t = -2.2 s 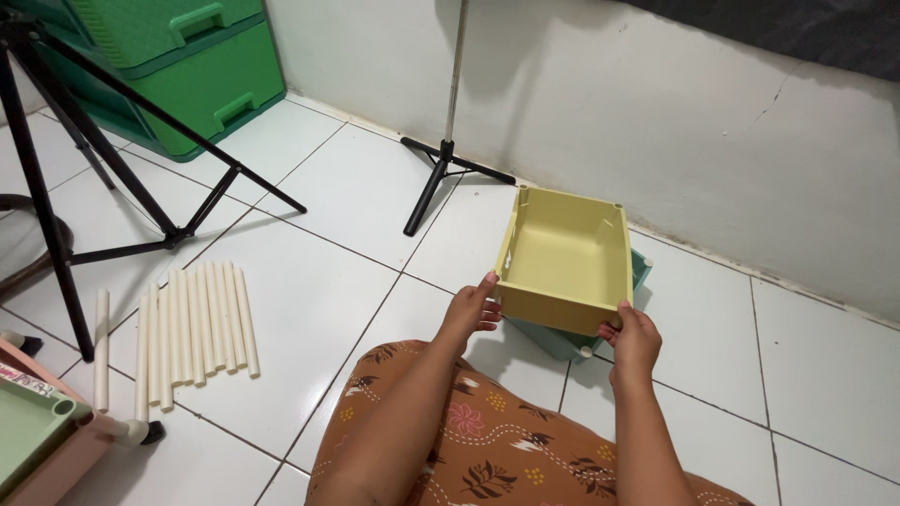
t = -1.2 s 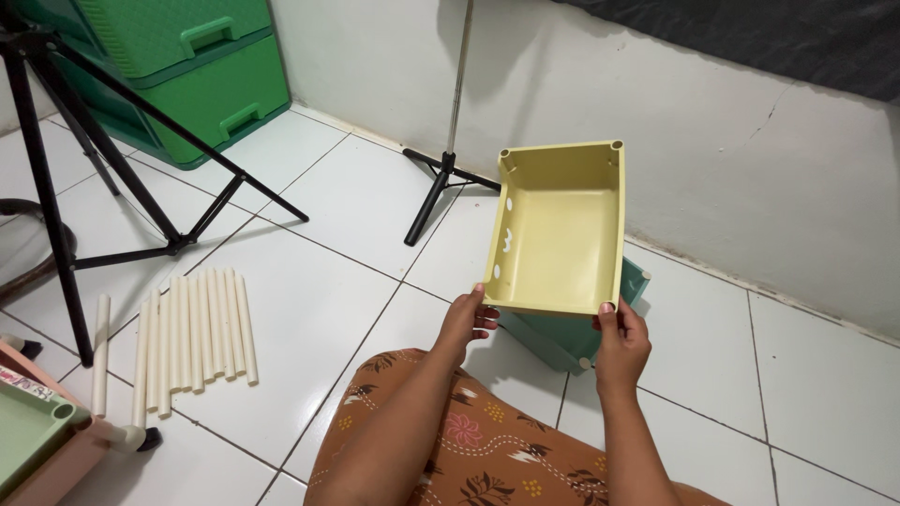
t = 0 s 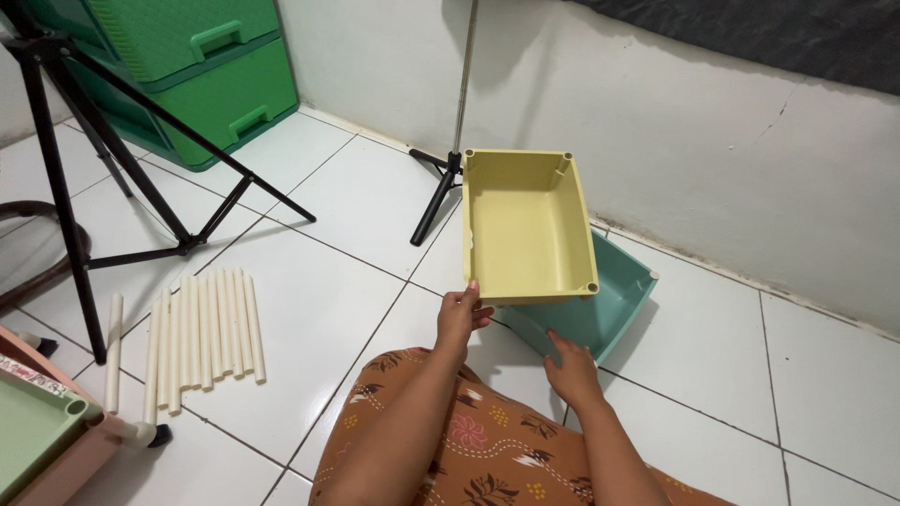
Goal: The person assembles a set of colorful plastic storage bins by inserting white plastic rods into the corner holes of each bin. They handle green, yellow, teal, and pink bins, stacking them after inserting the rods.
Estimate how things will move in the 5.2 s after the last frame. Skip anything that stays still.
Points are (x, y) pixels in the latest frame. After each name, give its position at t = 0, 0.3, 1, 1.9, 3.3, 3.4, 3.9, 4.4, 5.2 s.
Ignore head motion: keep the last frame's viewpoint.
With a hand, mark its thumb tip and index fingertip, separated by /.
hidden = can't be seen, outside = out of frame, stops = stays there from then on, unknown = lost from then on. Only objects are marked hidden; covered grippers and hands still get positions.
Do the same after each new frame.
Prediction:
yellow plastic bin: (527, 228) (532, 229) (536, 231) (535, 227) (374, 199) (369, 196) (368, 182) (369, 200) (363, 202)
teal plastic bin: (598, 306) (594, 310) (618, 314) (628, 320) (532, 302) (519, 289) (439, 176) (438, 156) (490, 172)
left hand: (473, 281)/(474, 297) (474, 281)/(475, 297) (473, 281)/(473, 295) (467, 280)/(471, 293) (311, 256)/(318, 268) (302, 245)/(315, 256) (310, 213)/(323, 228) (314, 228)/(324, 241) (505, 272)/(504, 252)
right hand: (549, 358)/(550, 329) (555, 356)/(559, 331) (597, 377)/(595, 355) (583, 361)/(581, 350) (551, 338)/(544, 323) (550, 339)/(541, 324) (548, 339)/(538, 324) (552, 333)/(545, 319) (568, 321)/(565, 306)

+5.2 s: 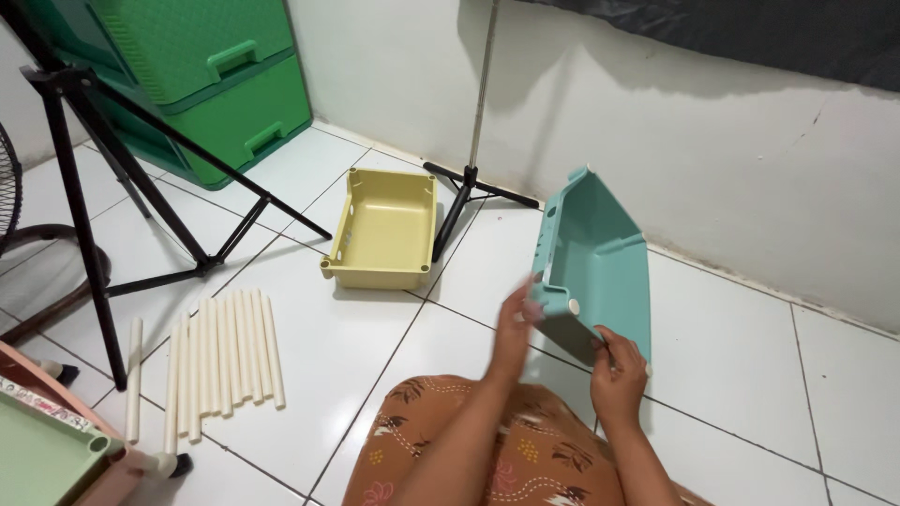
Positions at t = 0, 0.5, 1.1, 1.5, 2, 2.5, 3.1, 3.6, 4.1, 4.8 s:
teal plastic bin: (593, 270) (562, 276) (561, 284) (572, 287) (573, 288) (568, 285) (564, 295) (538, 257) stops
left hand: (535, 297)/(533, 275) (568, 335)/(568, 304) (562, 337)/(570, 317) (571, 342)/(559, 328) (569, 337)/(559, 329) (553, 320)/(548, 313) (496, 289)/(495, 289) (527, 306)/(492, 262) (526, 300)/(497, 261) (523, 294)/(492, 261)
right hand: (603, 346)/(598, 331) (581, 353)/(584, 338) (586, 344)/(597, 320) (584, 345)/(592, 325) (581, 346)/(591, 326) (569, 354)/(588, 330) (586, 342)/(602, 335) (593, 312)/(581, 317) (578, 311)/(560, 312) (561, 321)/(571, 296)

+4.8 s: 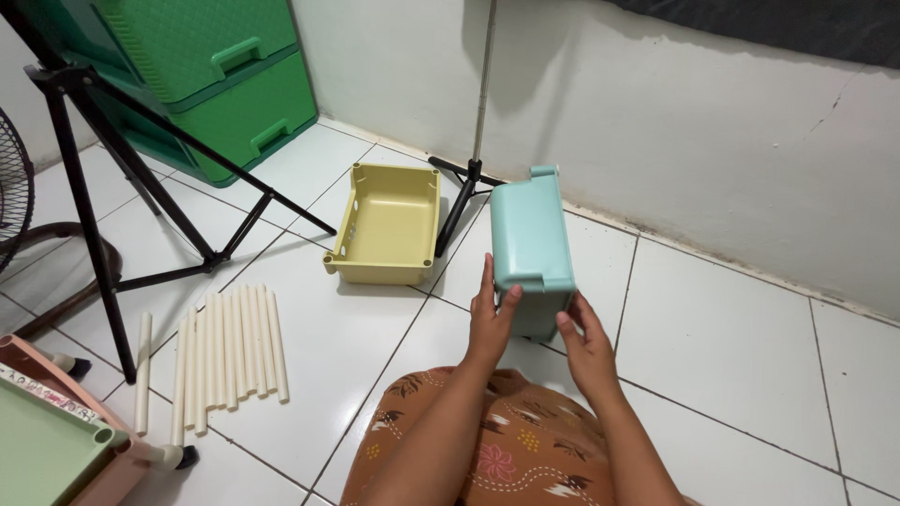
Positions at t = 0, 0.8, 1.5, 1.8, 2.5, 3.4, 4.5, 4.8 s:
left hand: (520, 287)/(490, 254) (508, 278)/(491, 258) (514, 281)/(492, 257) (514, 280)/(492, 257) (521, 286)/(494, 258) (519, 288)/(492, 260) (362, 307)/(357, 302) (314, 364)/(312, 352)
right hand: (560, 313)/(571, 288) (551, 329)/(572, 294) (557, 330)/(583, 296) (559, 331)/(585, 297) (560, 331)/(586, 296) (561, 331)/(588, 298) (380, 341)/(371, 293) (359, 365)/(323, 322)

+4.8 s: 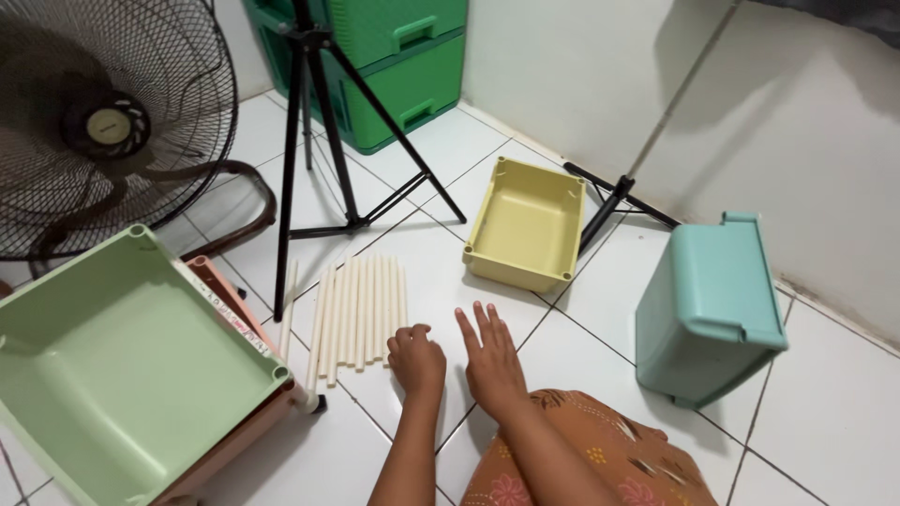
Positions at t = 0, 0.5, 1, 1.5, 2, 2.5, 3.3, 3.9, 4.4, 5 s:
teal plastic bin: (709, 311) (709, 311) (709, 311) (709, 311) (610, 343) (616, 340) (620, 338) (628, 339) (669, 330) (584, 145)
light green plastic bin: (129, 368) (129, 368) (129, 368) (129, 368) (110, 363) (222, 270) (541, 185) (532, 201) (535, 248) (535, 248)
left hand: (427, 344)/(426, 331) (409, 360)/(412, 344) (397, 341)/(403, 330) (308, 356)/(249, 334) (280, 372)/(260, 347) (381, 361)/(373, 315) (564, 266)/(579, 247) (577, 260)/(580, 237) (601, 257)/(619, 230) (503, 220)/(483, 199)
right hand: (483, 358)/(461, 309) (477, 361)/(471, 310) (479, 364)/(470, 316) (472, 368)/(462, 321) (507, 338)/(513, 306) (520, 332)/(531, 302) (560, 323)/(582, 307) (541, 354)/(539, 349) (574, 331)/(584, 316) (567, 327)/(580, 281)

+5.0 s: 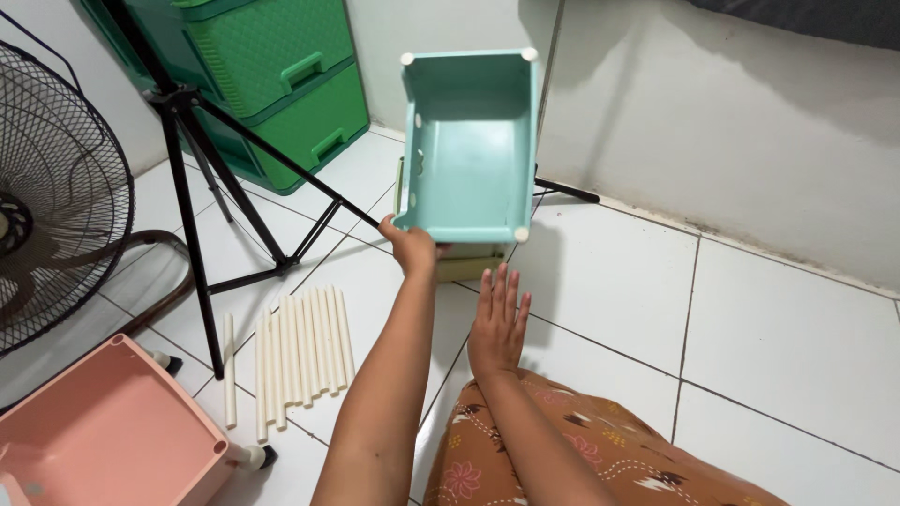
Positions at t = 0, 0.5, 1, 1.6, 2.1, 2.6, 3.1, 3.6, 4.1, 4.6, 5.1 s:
teal plastic bin: (468, 148) (459, 182) (448, 187) stops
pink plastic bin with wheels: (110, 429) (110, 429) (110, 429) (110, 429) (131, 441) (83, 437) (279, 307) (607, 225) (690, 276) (642, 302) (626, 323)
left hand: (415, 231)/(393, 216) (413, 219)/(397, 217) (437, 256)/(433, 243) (322, 389)/(313, 366) (229, 456)/(222, 445) (210, 479)/(219, 459) (362, 431)/(365, 427) (589, 388)/(594, 366) (640, 339)/(644, 331) (553, 286)/(548, 273) (571, 282)/(548, 258)
right hand: (492, 317)/(491, 271) (490, 321)/(492, 275) (481, 328)/(479, 278) (334, 405)/(314, 358) (285, 458)/(228, 416) (246, 437)/(257, 372) (360, 334)/(369, 283) (660, 289)/(662, 235) (673, 339)/(760, 311) (613, 355)/(680, 310) (588, 377)/(617, 322)

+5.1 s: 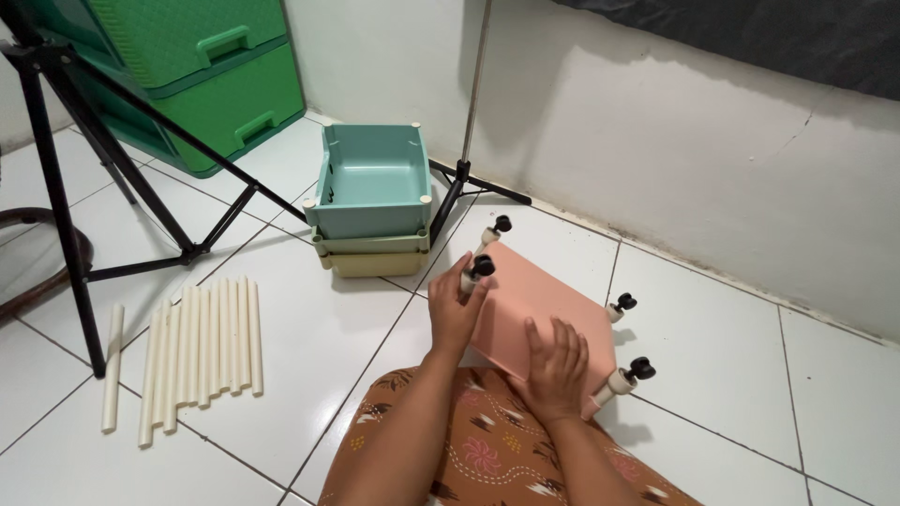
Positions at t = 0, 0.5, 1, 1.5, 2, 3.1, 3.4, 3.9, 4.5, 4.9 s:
pink plastic bin with wheels: (537, 323) (540, 328) (593, 283) (584, 292) (548, 304) (532, 301) (521, 301) (518, 304) (504, 294) (506, 292)
left hand: (487, 282)/(467, 258) (481, 286)/(469, 270) (462, 278)/(442, 267) (487, 304)/(481, 300) (483, 299)/(478, 304) (515, 345)/(506, 364) (511, 347)/(508, 363) (442, 312)/(408, 321) (431, 301)/(414, 296) (437, 301)/(404, 281)
right hand: (504, 376)/(530, 322) (511, 383)/(526, 326) (563, 332)/(640, 310) (630, 326)/(634, 315) (607, 317)/(610, 307) (582, 351)/(608, 327) (583, 343)/(606, 321) (586, 343)/(611, 324) (567, 345)/(587, 335) (530, 343)/(563, 315)

